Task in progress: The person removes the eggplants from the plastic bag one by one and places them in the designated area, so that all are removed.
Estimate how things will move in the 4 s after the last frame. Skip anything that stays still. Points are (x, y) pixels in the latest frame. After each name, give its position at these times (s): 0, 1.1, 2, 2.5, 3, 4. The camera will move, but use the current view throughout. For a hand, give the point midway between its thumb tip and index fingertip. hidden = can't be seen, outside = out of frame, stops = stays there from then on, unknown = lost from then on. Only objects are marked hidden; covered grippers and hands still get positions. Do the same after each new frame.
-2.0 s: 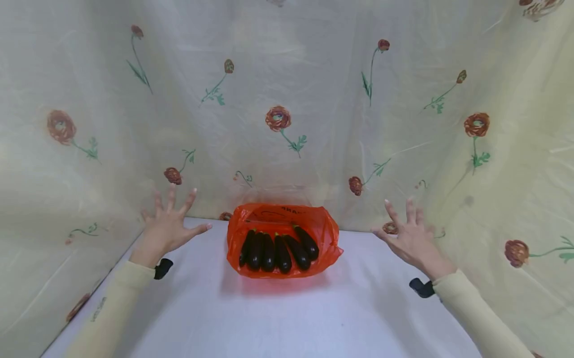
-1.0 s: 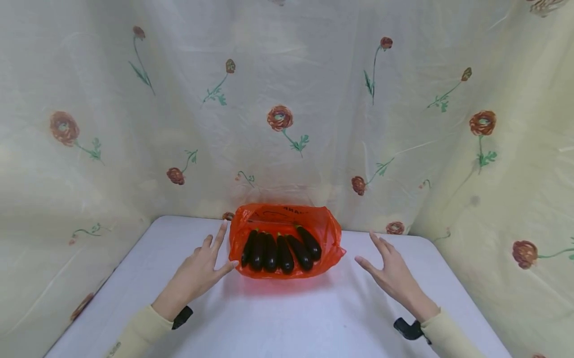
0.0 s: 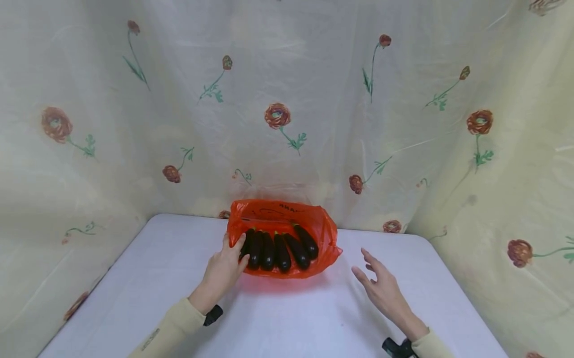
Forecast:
red plastic bag: (283, 238) (283, 240) (284, 247) (283, 251) stops
left hand: (258, 240) (252, 241) (262, 258) (261, 262) (260, 258) (265, 263)
right hand: (358, 252) (357, 259) (334, 254) (338, 230) (334, 219) (319, 236)

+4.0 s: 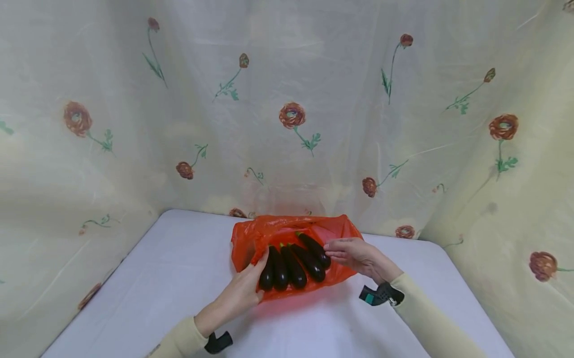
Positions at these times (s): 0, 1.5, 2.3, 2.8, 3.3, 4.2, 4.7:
left hand: (275, 263) (281, 269) stops

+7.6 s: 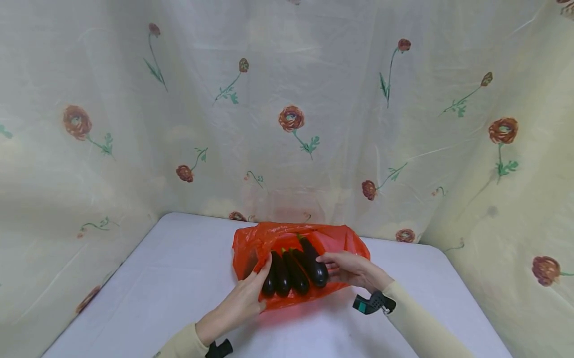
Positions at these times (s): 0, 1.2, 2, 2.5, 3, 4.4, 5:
dark purple eggplant: (315, 263) (336, 263) (355, 265) (366, 263) (383, 257) (388, 268) (383, 273)
right hand: (323, 252) (344, 255) (360, 257) (371, 258) (387, 254) (393, 264) (390, 267)

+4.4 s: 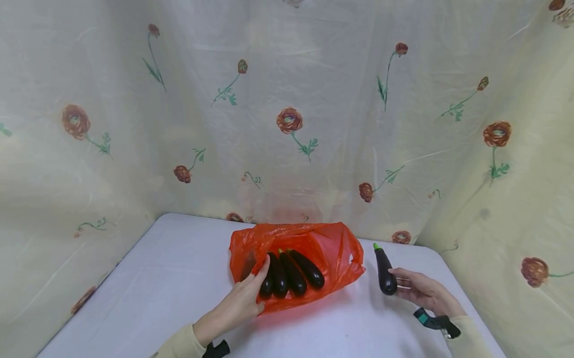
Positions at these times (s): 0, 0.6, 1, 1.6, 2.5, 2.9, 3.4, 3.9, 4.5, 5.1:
dark purple eggplant: (385, 271) (380, 275) (378, 279) (377, 281) (374, 282) stops

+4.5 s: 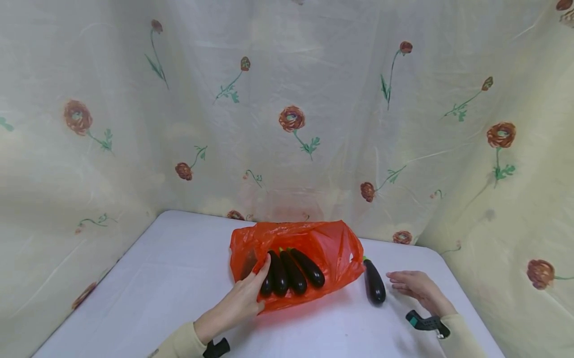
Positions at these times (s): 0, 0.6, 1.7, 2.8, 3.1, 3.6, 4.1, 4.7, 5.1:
right hand: (388, 268) (386, 263) (382, 249) (357, 247) (346, 252) (336, 250) (328, 245) (321, 243) (319, 248)

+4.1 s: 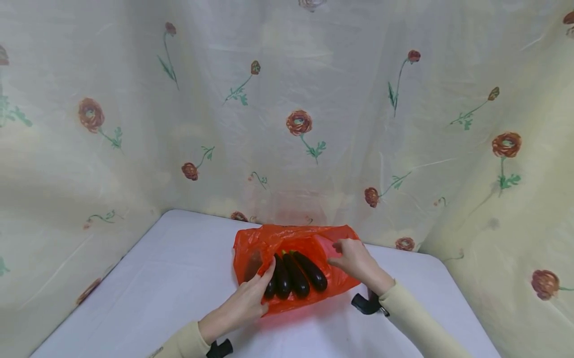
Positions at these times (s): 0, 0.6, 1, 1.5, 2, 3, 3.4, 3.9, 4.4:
right hand: (332, 249) (325, 246) (322, 251) (323, 253) (322, 256) (315, 262) stops

